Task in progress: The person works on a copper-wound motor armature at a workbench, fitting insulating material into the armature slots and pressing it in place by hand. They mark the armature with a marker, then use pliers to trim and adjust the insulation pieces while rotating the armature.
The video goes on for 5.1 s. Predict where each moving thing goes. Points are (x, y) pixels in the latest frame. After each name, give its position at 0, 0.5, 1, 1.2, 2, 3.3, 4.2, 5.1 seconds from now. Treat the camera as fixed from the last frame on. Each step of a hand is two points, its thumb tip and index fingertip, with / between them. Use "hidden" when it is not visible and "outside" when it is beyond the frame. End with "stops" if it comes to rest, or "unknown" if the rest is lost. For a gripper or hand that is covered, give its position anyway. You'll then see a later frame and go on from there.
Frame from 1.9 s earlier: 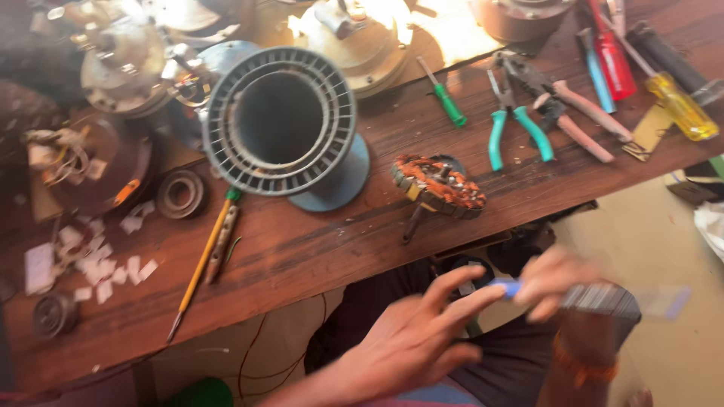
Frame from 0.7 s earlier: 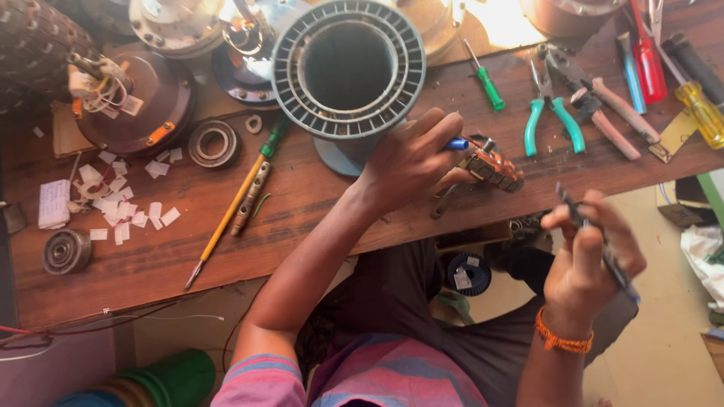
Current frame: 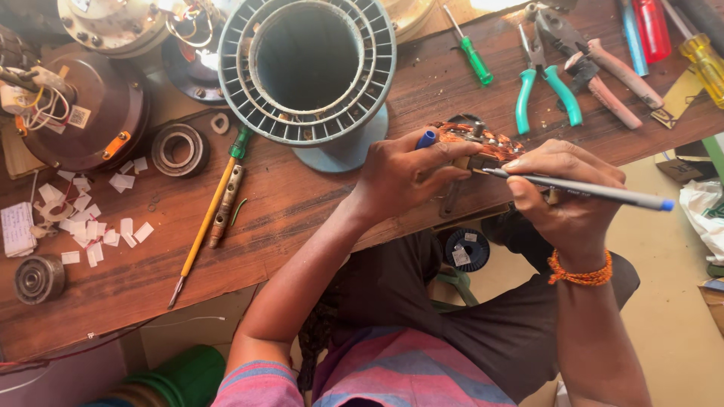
marker pen: (577, 188) (576, 186) (577, 180) (574, 176) (561, 271) (450, 299) (545, 303) (567, 125)
blue marker cap: (427, 139) (436, 142) (432, 136) (433, 135) hidden hidden (543, 277) (590, 165)
left hand: (466, 176)/(479, 142) (470, 175)/(483, 146) (470, 174)/(483, 144) (471, 172)/(483, 142) (428, 223)/(427, 237) (404, 277)/(424, 261) (489, 325)/(487, 316) (486, 306)/(489, 299)
right hand: (506, 173)/(515, 163) (502, 169)/(510, 161) (502, 168)/(507, 157) (502, 166)/(507, 157) (497, 271)/(510, 248) (429, 308)/(425, 300) (554, 292)/(547, 294) (590, 141)/(612, 115)

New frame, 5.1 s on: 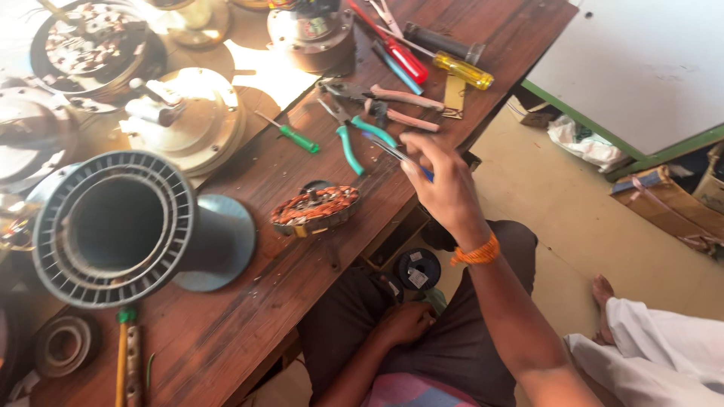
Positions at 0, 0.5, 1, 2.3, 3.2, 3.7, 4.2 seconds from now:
marker pen: (393, 153) (371, 145) stops
blue marker cap: (425, 173) (398, 165) stops
left hand: (442, 318)/(443, 311) (441, 321)/(443, 311) (439, 322)/(442, 313) (320, 245)/(306, 203) (302, 248)/(296, 216) (395, 338)/(395, 322) (427, 340)/(438, 339)
right hand: (408, 159)/(409, 135) (421, 231)/(415, 228) (395, 237)/(389, 236) (389, 243)/(383, 241) (374, 248)/(365, 248) (378, 253)/(374, 250) (668, 228)/(643, 227)

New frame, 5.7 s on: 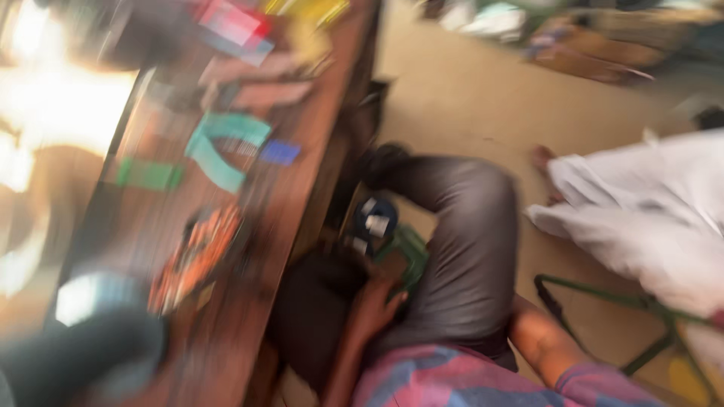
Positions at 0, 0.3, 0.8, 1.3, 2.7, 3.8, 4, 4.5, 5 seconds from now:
small green screwdriver: (145, 174) (145, 174) (145, 174) (145, 174) (132, 172) (330, 218) (336, 236) (385, 279) (311, 287)
left hand: (415, 286)/(407, 270) (411, 294)/(405, 279) (412, 294)/(406, 280) (416, 293)/(409, 277) (218, 308)/(183, 286) (239, 293)/(191, 277) (246, 300)/(214, 292) (316, 320)/(309, 309) (216, 318)/(171, 298)
right hand: (430, 194)/(422, 201) (429, 216)/(424, 223) (412, 231)/(410, 238) (450, 194)/(446, 200) (118, 197)/(94, 168) (317, 250)/(288, 184) (329, 263)/(301, 206) (379, 286)/(371, 271) (306, 304)/(290, 292)

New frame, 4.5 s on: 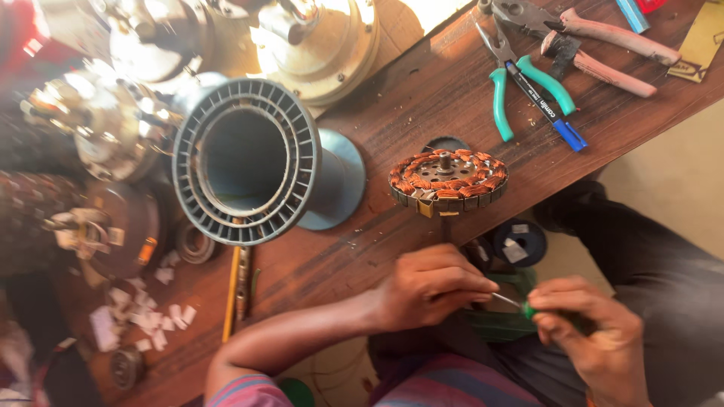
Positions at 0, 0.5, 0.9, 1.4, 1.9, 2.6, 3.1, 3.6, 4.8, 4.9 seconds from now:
small green screwdriver: (537, 312) (477, 263) (431, 226) (430, 221) (430, 220) (429, 222) (429, 223) (424, 221) (428, 210) (429, 210)
left hand: (484, 299)/(491, 287) (427, 232)/(428, 193) (424, 206)/(437, 164) (432, 203)/(434, 167) stops
right hand: (537, 315)/(538, 296) (481, 278)/(468, 255) (441, 225)/(423, 209) (443, 216)/(428, 191) (441, 214)/(430, 188) (443, 216)/(437, 190) (440, 215)/(432, 189) (439, 220)/(435, 198) (439, 210)/(438, 198) (440, 212)/(438, 202)

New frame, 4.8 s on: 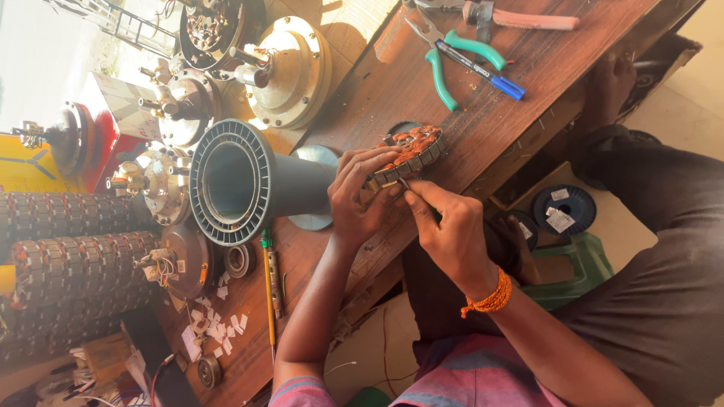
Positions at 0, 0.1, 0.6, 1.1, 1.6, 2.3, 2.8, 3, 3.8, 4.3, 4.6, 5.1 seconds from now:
small green screwdriver: (412, 192) (412, 193) (419, 184) (424, 179) (428, 176) (446, 219) (518, 260) (461, 246) (423, 209) (418, 211) (421, 206) (422, 194)
left hand: (401, 184)/(394, 153) (404, 183)/(393, 152) (410, 180)/(400, 147) (415, 180)/(406, 146) (415, 186)/(407, 146) (418, 179)/(398, 144) (411, 175)/(395, 158) (406, 176)/(392, 161) (401, 173)/(388, 158) stops
right hand: (405, 188)/(405, 178) (407, 190)/(406, 182) (413, 185)/(413, 177) (417, 179)/(416, 175) (421, 178)/(427, 180) (433, 187)/(412, 199) (512, 260)/(496, 239) (467, 252)/(459, 216) (422, 215)/(412, 182) (421, 214)/(407, 184) (417, 210)/(410, 177) (420, 193)/(407, 162)

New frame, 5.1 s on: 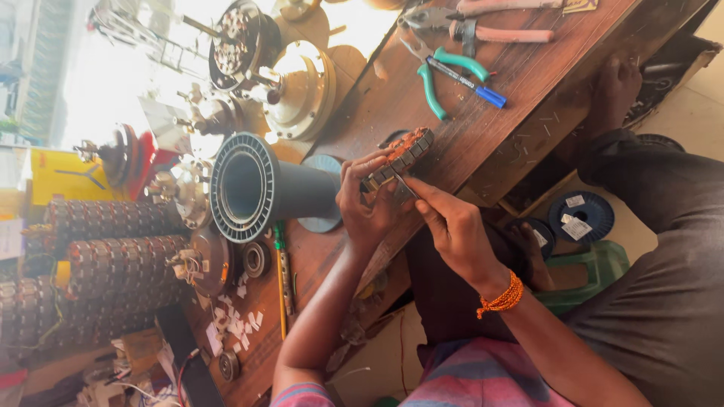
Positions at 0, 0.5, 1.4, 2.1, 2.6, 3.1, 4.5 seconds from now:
small green screwdriver: (414, 197) (417, 195) (423, 186) (437, 201) (433, 197) (429, 189) (433, 214)
left hand: (396, 178)/(384, 160) (403, 180)/(389, 161) (410, 178)/(394, 158) (411, 181)/(397, 158) (410, 181)/(396, 159) stops
right hand: (412, 195)/(400, 168) (410, 195)/(410, 176) (421, 189)/(415, 172) (437, 202)/(427, 187) (431, 201)/(423, 186) (429, 194)/(425, 177) (432, 200)/(409, 198)

